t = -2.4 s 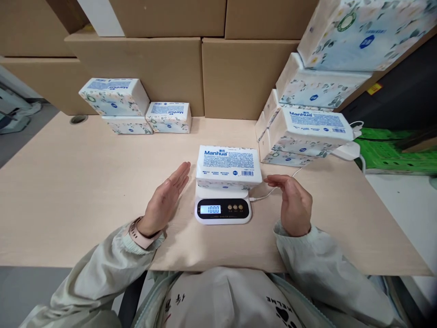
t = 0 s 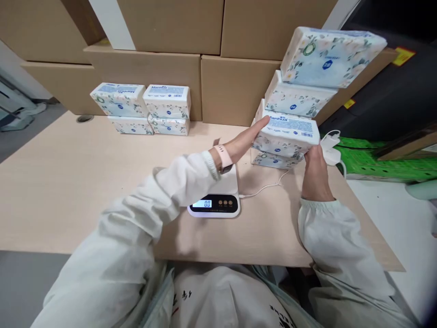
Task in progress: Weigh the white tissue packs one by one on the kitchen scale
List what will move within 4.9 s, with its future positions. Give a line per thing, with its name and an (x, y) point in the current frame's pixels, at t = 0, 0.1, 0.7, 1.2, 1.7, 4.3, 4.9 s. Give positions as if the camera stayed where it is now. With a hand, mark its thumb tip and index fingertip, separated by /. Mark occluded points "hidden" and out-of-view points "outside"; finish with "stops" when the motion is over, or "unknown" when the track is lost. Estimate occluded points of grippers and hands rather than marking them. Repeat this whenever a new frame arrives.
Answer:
white floral tissue pack: (285, 134) (279, 133) (106, 72) stops
white floral tissue pack: (273, 159) (273, 159) (273, 159) (273, 159) (273, 159) (279, 149) (217, 161)
left hand: (269, 113)/(290, 117) (262, 118)/(284, 120) (168, 165)/(185, 155) (161, 162)/(181, 156) (161, 163)/(181, 157) (266, 125)/(282, 137) (176, 157)/(199, 157)
right hand: (308, 144)/(301, 134) (300, 150)/(296, 134) (267, 170)/(260, 159) (286, 167)/(273, 169) (274, 168)/(271, 171) (302, 151)/(294, 149) (241, 178)/(241, 156)

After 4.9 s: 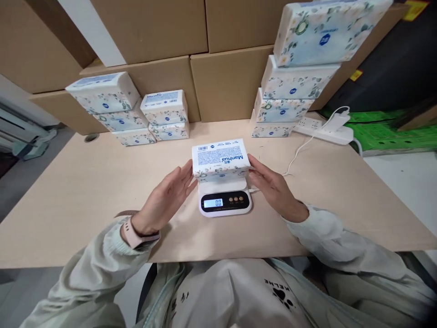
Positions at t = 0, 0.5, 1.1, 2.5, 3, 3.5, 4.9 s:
white floral tissue pack: (221, 160) (222, 160) (222, 160) (151, 85) stops
white floral tissue pack: (328, 33) (328, 33) (328, 33) (328, 33) (328, 33) (288, 41) (222, 162)
left hand: (180, 163)/(202, 159) (164, 170)/(181, 164) (165, 170)/(182, 165) (174, 103)/(144, 73) unknown
right hand: (248, 174)/(244, 152) (289, 153)/(276, 154) (274, 159)/(271, 161) (170, 103)/(177, 87) outside (349, 50)/(322, 15) (275, 163)/(271, 162)

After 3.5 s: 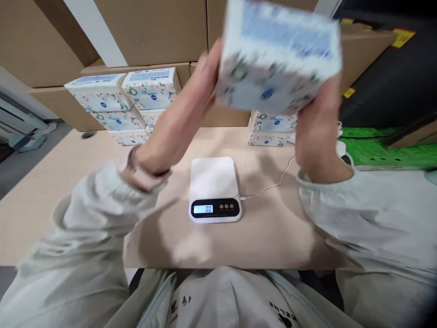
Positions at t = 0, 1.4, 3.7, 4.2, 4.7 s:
white floral tissue pack: (279, 59) (215, 168) (120, 147) stops
white floral tissue pack: (291, 92) (291, 92) (291, 92) (291, 92) (241, 129)
left hand: (206, 77)/(213, 78) (163, 176)/(175, 169) (118, 151)/(96, 146) unknown
right hand: (331, 73)/(309, 39) (265, 173)/(262, 171) (135, 160)/(137, 150) unknown

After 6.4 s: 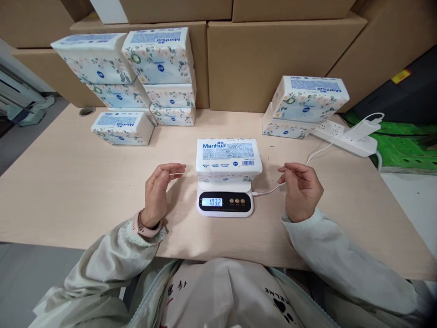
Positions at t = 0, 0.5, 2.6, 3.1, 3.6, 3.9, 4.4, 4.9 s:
white floral tissue pack: (309, 98) (309, 98) (307, 95) (226, 159) stops
left hand: (167, 168)/(179, 167) (171, 169)/(180, 167) (282, 73)/(288, 93) (191, 165)/(201, 151) (172, 164)/(182, 163) stops
right hand: (285, 169)/(285, 166) (283, 168)/(281, 166) (348, 91)/(319, 88) (254, 179)/(253, 149) (295, 170)/(292, 160) (291, 171)/(289, 162) (285, 173)/(285, 170) (283, 173)/(278, 171)

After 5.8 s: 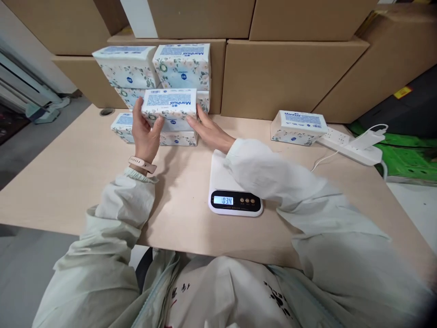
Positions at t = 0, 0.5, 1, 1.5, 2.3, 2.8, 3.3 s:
white floral tissue pack: (298, 128) (296, 127) (299, 128) (251, 152) (242, 159) stops
left hand: (166, 112)/(145, 93) (221, 111)/(224, 105) (289, 101)/(300, 116) (215, 157)/(228, 147) (190, 157)/(197, 161) stops

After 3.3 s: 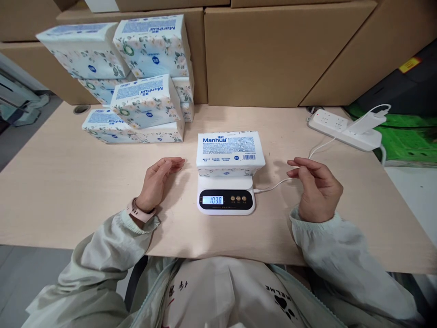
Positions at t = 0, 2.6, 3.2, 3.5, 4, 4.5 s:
white floral tissue pack: (152, 46) (200, 33) (227, 157) stops
left hand: (174, 159)/(181, 160) (139, 38)/(147, 37) (191, 174)/(194, 165) (160, 159)/(166, 162) (158, 155)/(169, 162) (159, 156)/(168, 165)
right hand: (299, 164)/(295, 161) (250, 72)/(235, 43) (251, 181)/(252, 149) (311, 162)/(310, 152) (305, 158)/(299, 163) (295, 166)/(295, 162)

